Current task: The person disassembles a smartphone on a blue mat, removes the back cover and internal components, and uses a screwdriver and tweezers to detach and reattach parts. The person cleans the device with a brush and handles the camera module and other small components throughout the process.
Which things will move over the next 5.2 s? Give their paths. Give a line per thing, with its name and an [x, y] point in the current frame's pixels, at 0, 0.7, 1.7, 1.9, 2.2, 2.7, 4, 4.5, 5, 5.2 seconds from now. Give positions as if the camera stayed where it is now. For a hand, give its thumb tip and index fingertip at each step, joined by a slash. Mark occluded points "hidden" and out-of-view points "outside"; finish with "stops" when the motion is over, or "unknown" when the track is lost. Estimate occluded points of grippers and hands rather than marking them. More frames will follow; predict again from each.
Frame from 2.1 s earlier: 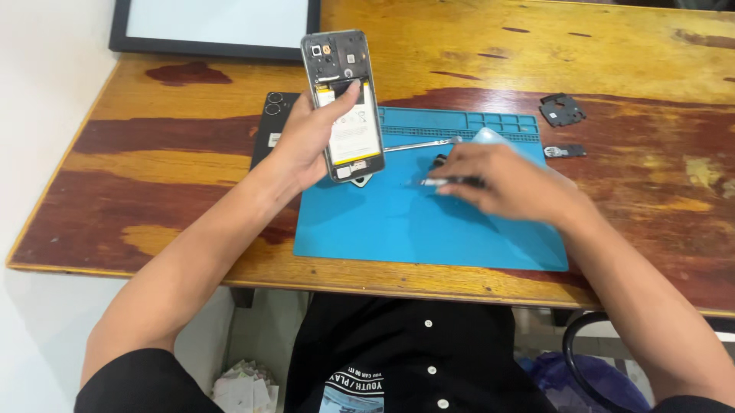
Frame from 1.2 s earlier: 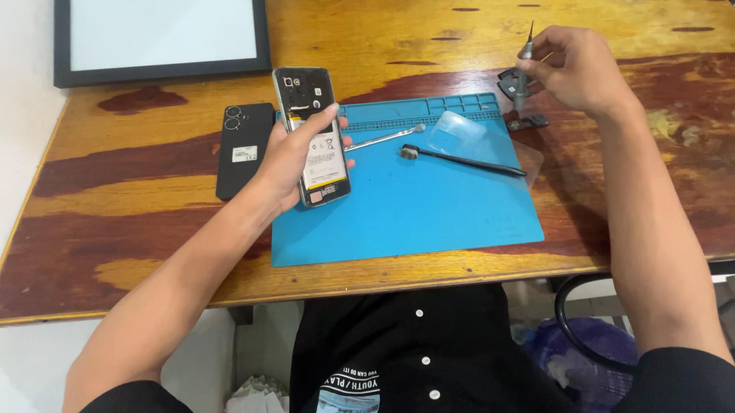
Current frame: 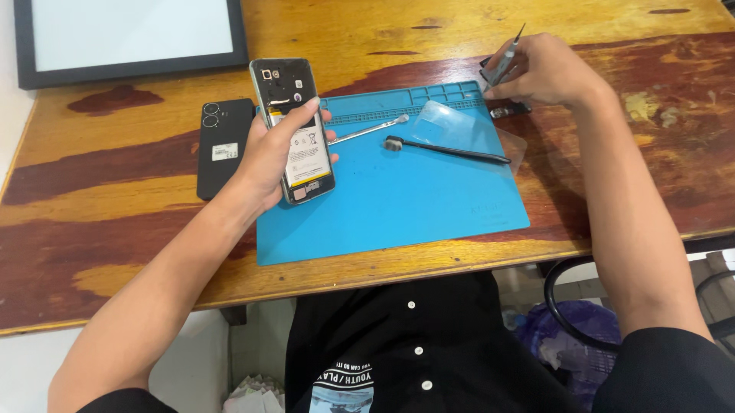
opened smartphone with exposed battery: [293, 131] [226, 102] [224, 98] [226, 99] [238, 99] [296, 116] [352, 160] [348, 175] [348, 184] [369, 179]
flat metal pry tool: [367, 131] [367, 131] [339, 140] [357, 135] [416, 87] [458, 95] [503, 38] [442, 155] [467, 96] [476, 84]
translucent phone back cover: [470, 138] [470, 138] [470, 138] [470, 138] [470, 138] [485, 135] [481, 99] [452, 176] [470, 139] [488, 125]
black toothbrush: [448, 150] [439, 153] [439, 173] [439, 173] [439, 173] [439, 173] [439, 173] [427, 160] [454, 133] [454, 133]
left hand: [314, 102]/[318, 108] [204, 59]/[256, 70] [198, 63]/[258, 64] [199, 62]/[262, 67] [220, 67]/[266, 69] [260, 77]/[323, 90] [352, 145]/[319, 108] [357, 167]/[330, 125] [340, 255]/[326, 130] [353, 250]/[336, 124]
right hand: [480, 96]/[481, 63] [409, 151]/[407, 124] [348, 148]/[341, 137] [357, 136]/[355, 131] [422, 88]/[423, 81] [449, 151]/[469, 111] [475, 78]/[475, 88] [427, 185]/[412, 176] [451, 131]/[452, 130] [462, 116]/[465, 116]

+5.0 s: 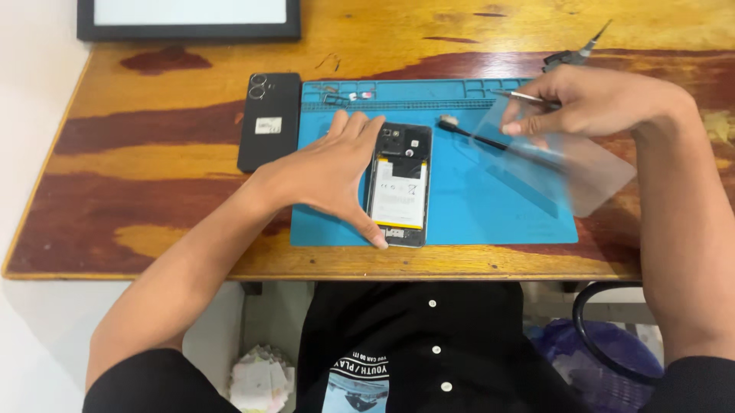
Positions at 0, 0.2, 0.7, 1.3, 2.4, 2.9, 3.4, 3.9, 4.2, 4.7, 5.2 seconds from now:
opened smartphone with exposed battery: [400, 185] [422, 183] stops
flat metal pry tool: [531, 99] [544, 87] [518, 116] [539, 114] [482, 105] [476, 105] [479, 107] [479, 106] [478, 96] [493, 84] [492, 100]
translucent phone back cover: [552, 157] [562, 146] [555, 161] [575, 163] [498, 160] [478, 160] [485, 160] [488, 180] [470, 171] [463, 150] [467, 163]
pale square camera lens cover: [349, 160] [349, 160] [349, 160] [349, 160] [418, 126] [419, 131] [422, 132] [425, 139] [423, 127] [429, 102] [426, 117]
left hand: [375, 254]/[375, 121] [389, 251]/[387, 115] [399, 247]/[414, 106] [365, 190]/[371, 100] [398, 107]/[421, 101] [403, 122]/[425, 107] [406, 124]/[429, 110] [406, 125]/[430, 117] [399, 113]/[417, 104] [415, 136]/[426, 129] [403, 114]/[415, 113]
right hand: [509, 136]/[509, 135] [524, 121]/[526, 121] [494, 140]/[503, 143] [526, 135]/[533, 147] [451, 122]/[445, 127] [446, 122]/[444, 128] [445, 122]/[453, 132] [448, 134]/[439, 139] [448, 122]/[444, 129] [462, 101]/[454, 108] [456, 116]/[447, 120]

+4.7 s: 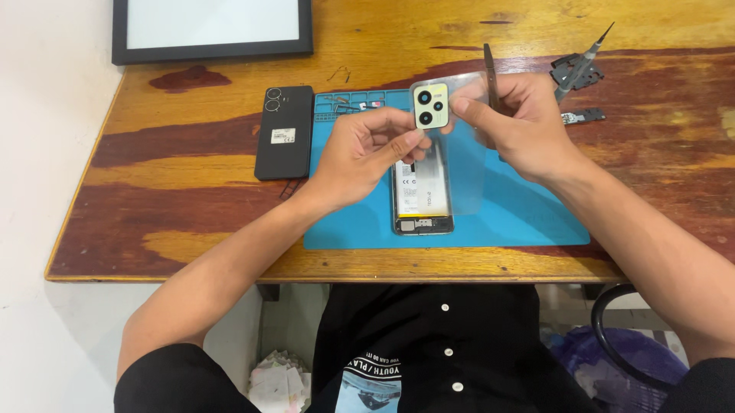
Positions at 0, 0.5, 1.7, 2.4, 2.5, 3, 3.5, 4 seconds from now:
opened smartphone with exposed battery: [420, 184] [420, 184] [424, 188] [408, 194] [407, 195] [400, 201] [414, 188] [423, 159]
flat metal pry tool: [491, 86] [490, 101] [487, 110] [472, 158] [469, 166] [456, 206] [518, 176] [468, 154]
translucent phone back cover: [449, 146] [448, 156] [506, 181] [495, 200] stops
pale square camera lens cover: [431, 106] [428, 120] [457, 143] [459, 152] stops
left hand: [417, 138]/[428, 131] [404, 118]/[417, 117] [406, 255]/[414, 119] [377, 234]/[402, 135] [376, 234]/[399, 139] [372, 205]/[398, 144] [374, 211]/[403, 125] [402, 155]/[400, 141]
right hand: [461, 103]/[454, 111] [456, 118]/[448, 122] [475, 135]/[479, 148] [448, 159]/[476, 138] [424, 216]/[441, 164] [410, 262]/[444, 219] [446, 235]/[442, 194] [447, 188]/[444, 158]

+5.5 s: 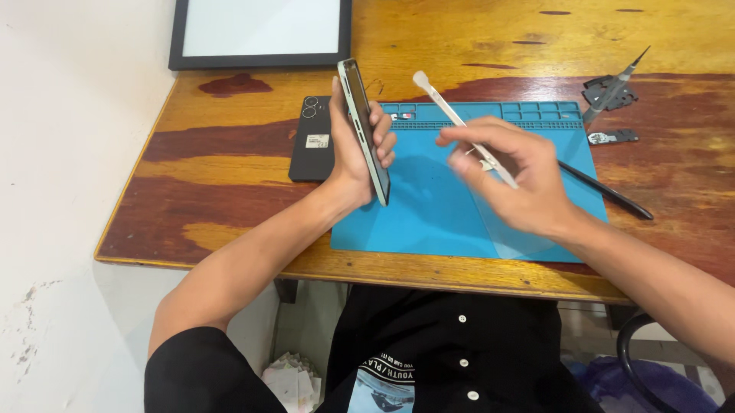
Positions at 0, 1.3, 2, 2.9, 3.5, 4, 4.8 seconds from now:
opened smartphone with exposed battery: [364, 132] [382, 141] [408, 143] [403, 140] [405, 141] [378, 115] [408, 137]
flat metal pry tool: [465, 130] [437, 151] [442, 145] [458, 146] [453, 150] [423, 184] [454, 152]
left hand: [329, 80]/[370, 122] [362, 85]/[379, 132] [387, 99]/[415, 134] [371, 87]/[408, 125] [389, 90]/[422, 119] [353, 67]/[377, 116] [387, 90]/[422, 122]
right hand: [458, 161]/[442, 138] [451, 175]/[426, 171] [453, 164]/[430, 126] [460, 157]/[445, 135] [453, 161]/[432, 149] [429, 202]/[413, 186] [455, 161]/[436, 160]

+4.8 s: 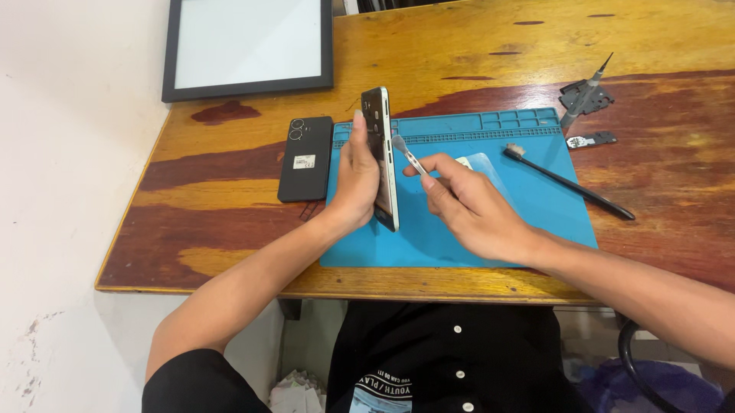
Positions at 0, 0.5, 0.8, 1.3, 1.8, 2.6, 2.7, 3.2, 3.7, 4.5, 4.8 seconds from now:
opened smartphone with exposed battery: [381, 158] [391, 164] [399, 172] [392, 168] [386, 161] [402, 142] [401, 141] [411, 134] [432, 107] [414, 104] [410, 101]
flat metal pry tool: [423, 172] [429, 179] [418, 167] [409, 180] hidden hidden hidden hidden hidden hidden hidden
left hand: [356, 116]/[395, 143] [387, 123]/[405, 144] [394, 128]/[414, 154] [382, 122]/[407, 152] [375, 117]/[400, 146] [412, 137]/[415, 128] [412, 132]/[415, 130] [416, 113]/[427, 115] [438, 76]/[442, 84] [429, 93]/[431, 91] [427, 91]/[423, 87]
right hand: [424, 181]/[407, 180] [414, 183]/[409, 181] [398, 274]/[424, 191] [386, 266]/[419, 200] [380, 255]/[414, 208] [394, 236]/[435, 238] [398, 233]/[432, 240] [405, 212]/[446, 228] [411, 188]/[432, 203] [418, 200]/[423, 204] [417, 195]/[425, 204]

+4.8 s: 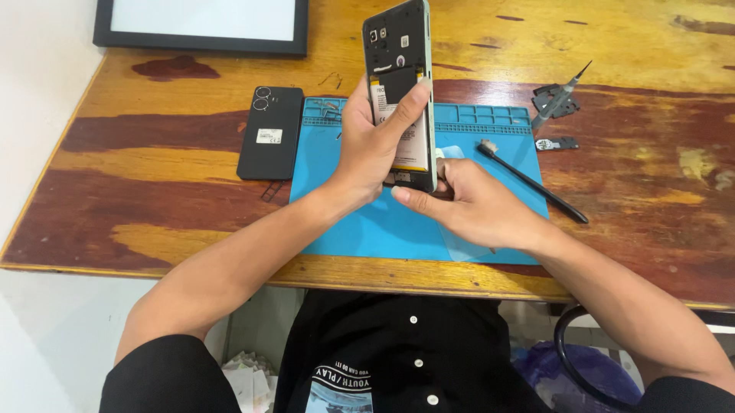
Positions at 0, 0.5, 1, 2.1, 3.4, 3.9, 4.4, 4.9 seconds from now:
opened smartphone with exposed battery: [401, 96] [393, 96] [393, 105] [397, 108] [397, 113] [385, 115] [411, 122] [405, 122]
left hand: [421, 89]/[415, 83] [408, 84]/[410, 78] [399, 80]/[417, 87] [414, 92]/[413, 88] [405, 91]/[414, 97] [394, 90]/[401, 92] [422, 103]/[433, 98] [417, 99]/[425, 106]
right hand: [399, 197]/[405, 205] [414, 197]/[435, 185] [442, 149]/[422, 181] [439, 158]/[433, 185] [402, 203]/[427, 198] [404, 198]/[442, 192] [418, 220]/[434, 231] [406, 213]/[426, 207]

